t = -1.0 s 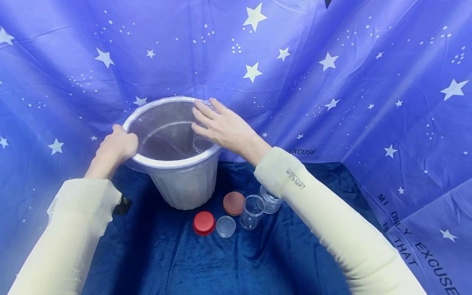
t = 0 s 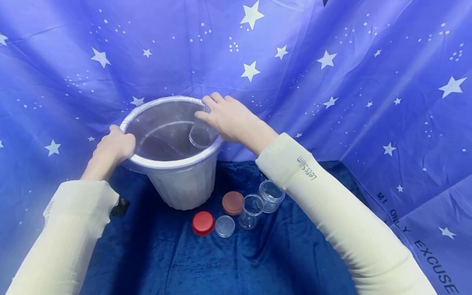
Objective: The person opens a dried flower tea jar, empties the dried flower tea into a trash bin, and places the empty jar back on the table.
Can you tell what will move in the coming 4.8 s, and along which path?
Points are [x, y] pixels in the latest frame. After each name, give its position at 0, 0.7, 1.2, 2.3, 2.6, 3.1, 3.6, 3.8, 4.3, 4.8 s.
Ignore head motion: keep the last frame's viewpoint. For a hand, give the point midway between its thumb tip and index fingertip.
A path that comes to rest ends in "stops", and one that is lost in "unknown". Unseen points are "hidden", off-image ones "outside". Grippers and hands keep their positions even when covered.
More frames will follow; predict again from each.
clear plastic jar: [204, 129] [202, 129] [200, 127] [212, 115] [228, 109] [246, 103] [269, 102] [278, 103] [293, 116] [297, 129]
right hand: [215, 120] [217, 123] [218, 121] [230, 116] [239, 114] [259, 107] [280, 108] [288, 110] [298, 119] [302, 136]

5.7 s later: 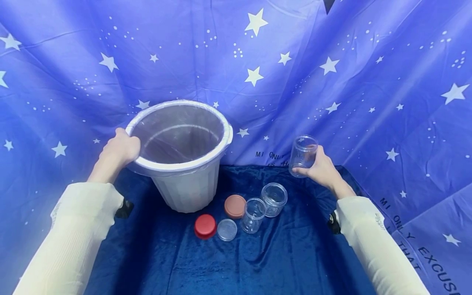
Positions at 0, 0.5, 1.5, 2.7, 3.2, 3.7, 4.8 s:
clear plastic jar: [303, 157] [305, 167] [299, 186] [298, 194] stops
right hand: [309, 160] [311, 170] [305, 189] [304, 198] [303, 202] [303, 203] [310, 198]

